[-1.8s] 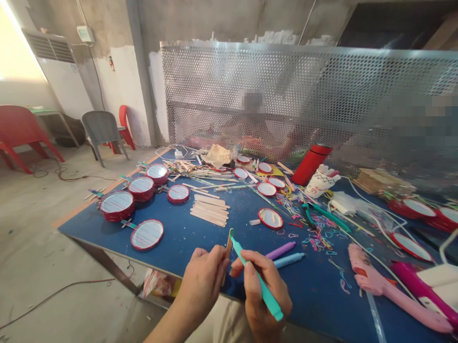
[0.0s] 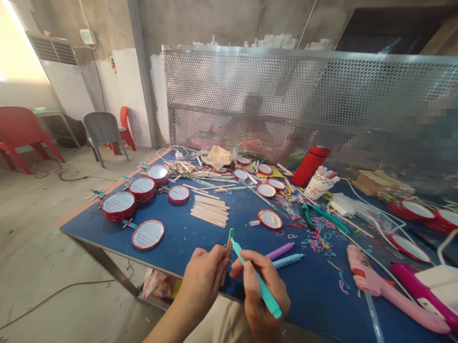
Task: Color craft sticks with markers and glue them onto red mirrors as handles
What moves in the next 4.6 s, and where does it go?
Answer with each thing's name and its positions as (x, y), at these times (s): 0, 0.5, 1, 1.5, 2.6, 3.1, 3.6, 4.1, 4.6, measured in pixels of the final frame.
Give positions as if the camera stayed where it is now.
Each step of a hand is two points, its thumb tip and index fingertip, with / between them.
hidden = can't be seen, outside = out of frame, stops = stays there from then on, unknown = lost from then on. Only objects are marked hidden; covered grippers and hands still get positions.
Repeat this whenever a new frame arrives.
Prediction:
teal green marker: (256, 277) (259, 278) (258, 276) (266, 280) hidden (305, 269) stops
purple marker: (280, 252) (280, 252) (280, 252) (280, 252) (280, 252) (256, 249) (257, 289) (292, 283) (294, 283)
right hand: (248, 261)/(239, 254) (251, 260)/(243, 254) (250, 260)/(244, 254) (256, 261)/(249, 254) (276, 243)/(269, 246) (268, 240)/(260, 241) (259, 260)/(259, 265) (261, 263)/(259, 271) (259, 264)/(256, 261)

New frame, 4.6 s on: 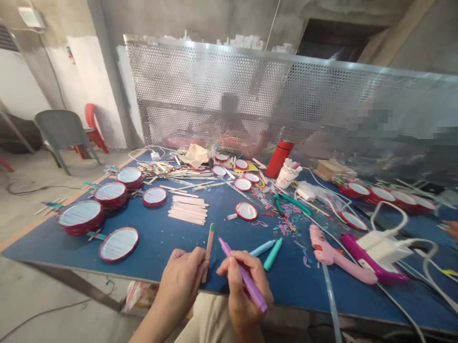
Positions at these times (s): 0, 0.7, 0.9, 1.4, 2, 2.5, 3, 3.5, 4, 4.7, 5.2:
purple marker: (243, 274) (219, 276) (224, 274) (222, 275) (220, 279) (222, 279) (216, 279) (222, 278) stops

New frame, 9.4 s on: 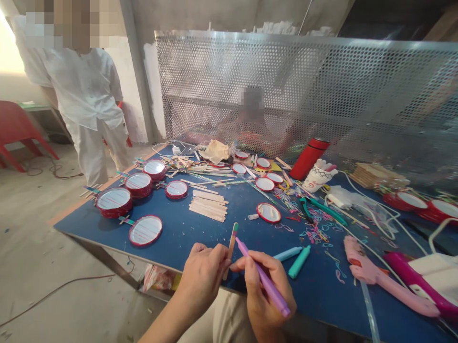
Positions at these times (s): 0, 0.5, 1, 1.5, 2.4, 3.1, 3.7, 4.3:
purple marker: (263, 276) (266, 278) (261, 277) (265, 277) (265, 272) (257, 242) (246, 230) (246, 230)
light blue marker: (288, 253) (288, 253) (288, 253) (288, 253) (288, 253) (280, 248) (276, 245) (270, 280)
right hand: (250, 260)/(248, 256) (252, 259)/(251, 255) (249, 260)/(246, 256) (251, 259)/(249, 255) (254, 255)/(253, 251) (277, 240)/(263, 231) (287, 249)/(282, 250) (256, 262)/(256, 255)

